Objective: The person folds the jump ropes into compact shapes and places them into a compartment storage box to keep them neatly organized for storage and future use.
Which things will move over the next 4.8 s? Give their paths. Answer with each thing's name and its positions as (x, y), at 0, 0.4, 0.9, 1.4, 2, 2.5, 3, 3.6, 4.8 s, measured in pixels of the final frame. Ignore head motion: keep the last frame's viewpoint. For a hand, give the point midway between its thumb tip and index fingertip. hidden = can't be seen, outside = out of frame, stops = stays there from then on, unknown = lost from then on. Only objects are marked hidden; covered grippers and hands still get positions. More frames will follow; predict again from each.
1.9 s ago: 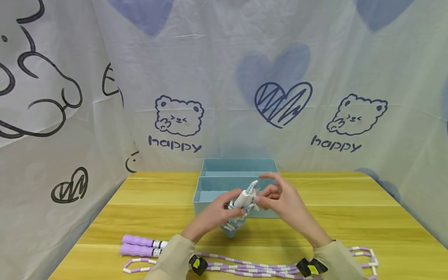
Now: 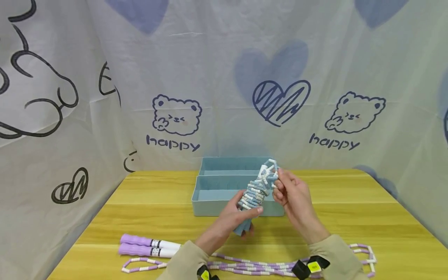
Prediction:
blue and white beaded jump rope: (255, 196) (243, 191) (236, 187) (236, 187) (231, 186) (241, 193) (235, 193) (232, 189) (236, 221)
left hand: (254, 194) (243, 192) (236, 187) (227, 180) (234, 184) (242, 191) (234, 187) (235, 186) (230, 218)
right hand: (273, 171) (255, 180) (244, 188) (239, 192) (236, 199) (259, 174) (239, 195) (228, 207) (258, 171)

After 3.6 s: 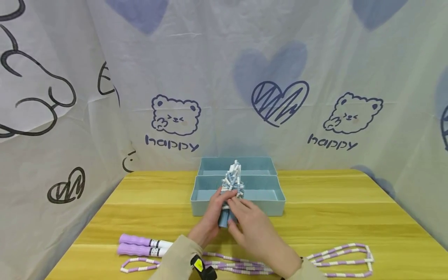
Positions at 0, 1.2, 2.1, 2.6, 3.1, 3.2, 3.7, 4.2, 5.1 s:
blue and white beaded jump rope: (231, 189) (235, 222) (233, 164) (241, 163) (244, 170) (244, 170) (238, 170) stops
left hand: (234, 186) (229, 219) (231, 164) (235, 161) (235, 167) (233, 169) (234, 165) (197, 168) (188, 221)
right hand: (227, 208) (257, 171) stops

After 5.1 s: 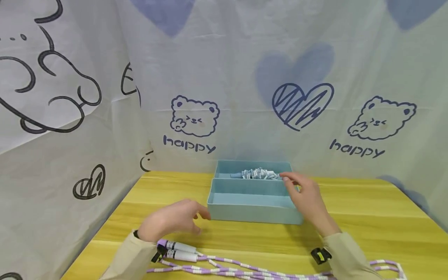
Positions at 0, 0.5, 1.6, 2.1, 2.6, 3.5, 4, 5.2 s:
purple and white beaded jump rope: (252, 271) (231, 268) (243, 224) (242, 200) (196, 153) (264, 208) (259, 221) (249, 195)
left hand: (205, 223) (193, 248) (239, 225) (216, 204) (203, 169) (260, 211) (243, 216) (248, 206)
right hand: (277, 175) (253, 243) (251, 230) (274, 202) (317, 181) (263, 208) (277, 207) (263, 220)

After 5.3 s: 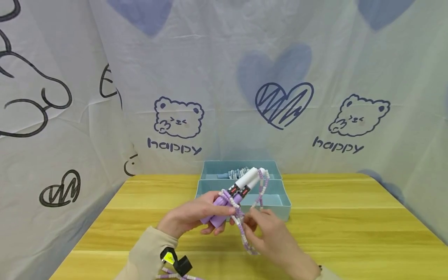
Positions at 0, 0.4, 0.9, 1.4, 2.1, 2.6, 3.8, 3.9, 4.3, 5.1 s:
purple and white beaded jump rope: (236, 197) (239, 206) (240, 204) (242, 208) (242, 217) (239, 223) (240, 216) (240, 213) (237, 203) (236, 192)
left hand: (234, 206) (237, 204) (236, 205) (242, 211) (247, 222) (237, 226) (231, 214) (233, 206) (232, 197) (234, 191)
right hand: (242, 221) (233, 229) (237, 221) (241, 224) (238, 219) (254, 208) (275, 187) (273, 189) (269, 203) (241, 256)

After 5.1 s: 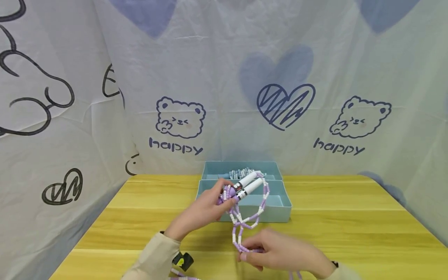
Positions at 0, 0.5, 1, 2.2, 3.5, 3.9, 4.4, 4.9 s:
purple and white beaded jump rope: (237, 192) (242, 202) (245, 223) (244, 216) (241, 212) (239, 205) (234, 190) (242, 201)
left hand: (234, 192) (240, 201) (251, 220) (248, 217) (238, 199) (235, 196) (231, 186) (242, 200)
right hand: (241, 256) (244, 221) (248, 206) (250, 202) (287, 186) (284, 192) (262, 227) (241, 232)

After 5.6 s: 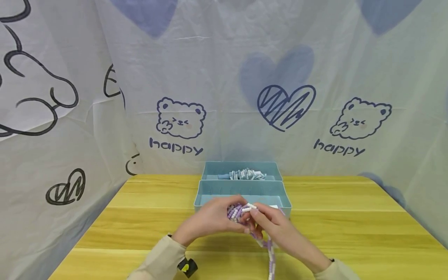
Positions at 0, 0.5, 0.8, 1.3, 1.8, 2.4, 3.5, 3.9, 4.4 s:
purple and white beaded jump rope: (242, 212) (245, 216) (244, 216) (243, 216) (239, 210) (236, 196) (242, 211) stops
left hand: (247, 215) (243, 214) (241, 212) (240, 206) (238, 201) (236, 193) (250, 212) (242, 209) (242, 210)
right hand: (245, 211) (256, 203) (273, 196) (292, 185) (286, 201) (260, 231) (248, 208) (254, 201) (271, 193)

